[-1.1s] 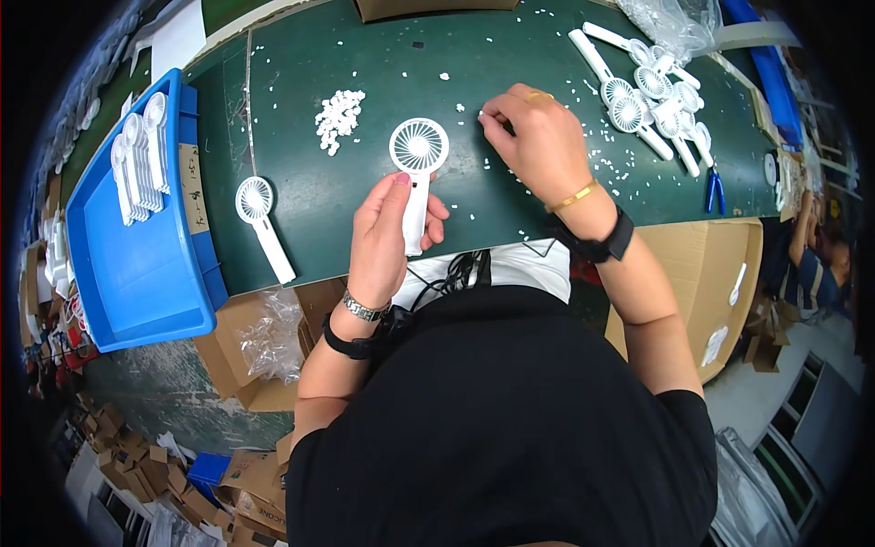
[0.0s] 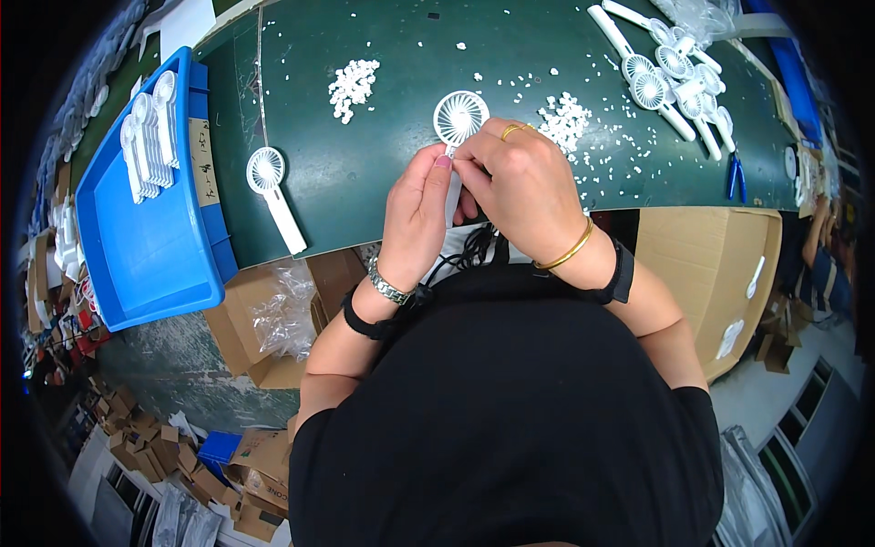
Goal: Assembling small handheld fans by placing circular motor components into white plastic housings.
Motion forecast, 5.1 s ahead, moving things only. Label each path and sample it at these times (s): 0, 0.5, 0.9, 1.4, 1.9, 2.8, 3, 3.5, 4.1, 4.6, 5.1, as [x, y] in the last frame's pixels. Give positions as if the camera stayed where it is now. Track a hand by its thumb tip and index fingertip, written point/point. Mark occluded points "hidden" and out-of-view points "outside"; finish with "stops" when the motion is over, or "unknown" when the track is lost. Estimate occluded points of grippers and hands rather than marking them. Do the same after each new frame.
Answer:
white plastic fan housing: [455, 145] [464, 156] [471, 154] [448, 149] [262, 160] [257, 177] [266, 172] [294, 165] stops
white plastic fan housing: [273, 197] [273, 197] [273, 197] [273, 197] [273, 197] [302, 180] [338, 176] [482, 145] [563, 148] [569, 152] [537, 158]
pile of small white plastic buttons: [351, 86] [351, 86] [351, 86] [351, 86] [351, 86] [351, 86] [351, 86] [351, 86] [355, 78] [391, 109] [406, 106]
left hand: [442, 156]/[463, 155] [444, 160]/[448, 144] [456, 183]/[463, 155] [405, 165]/[437, 151] [267, 189]/[253, 170] [263, 197]/[253, 181] [276, 193]/[263, 177] [303, 183]/[291, 165] [401, 87]/[372, 51] [439, 124]/[402, 85] [421, 117]/[384, 82]
right hand: [464, 161]/[473, 163] [470, 145]/[476, 94] [486, 132]/[486, 102] [510, 121]/[492, 95] [444, 161]/[430, 138] [311, 206]/[339, 195] [364, 196]/[387, 193] [492, 173]/[508, 181] [550, 173]/[562, 187] [552, 178]/[564, 191] [529, 185]/[545, 196]

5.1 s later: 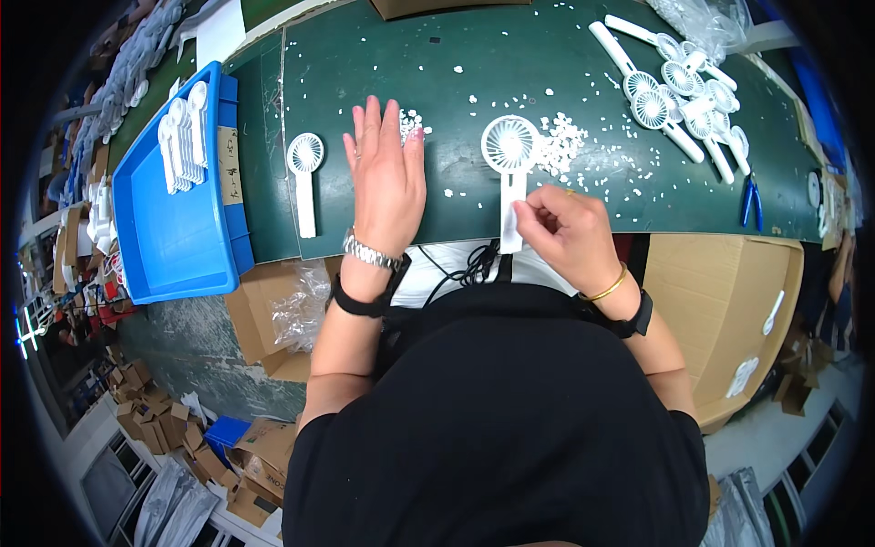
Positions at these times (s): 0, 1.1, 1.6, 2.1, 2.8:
white plastic fan housing: [513, 178] [370, 170] [374, 164] [427, 165] [454, 170]
small white plastic button: hidden [429, 129] [431, 132] [464, 170] [482, 179]
left hand: [421, 137]/[389, 104] [371, 171]/[394, 165] [399, 169]/[407, 163] [456, 176]/[456, 155] [462, 171]/[483, 177]
right hand: [520, 205]/[536, 216] [445, 135]/[447, 130] [438, 133]/[441, 127] [480, 168]/[467, 174] [497, 186]/[495, 173]

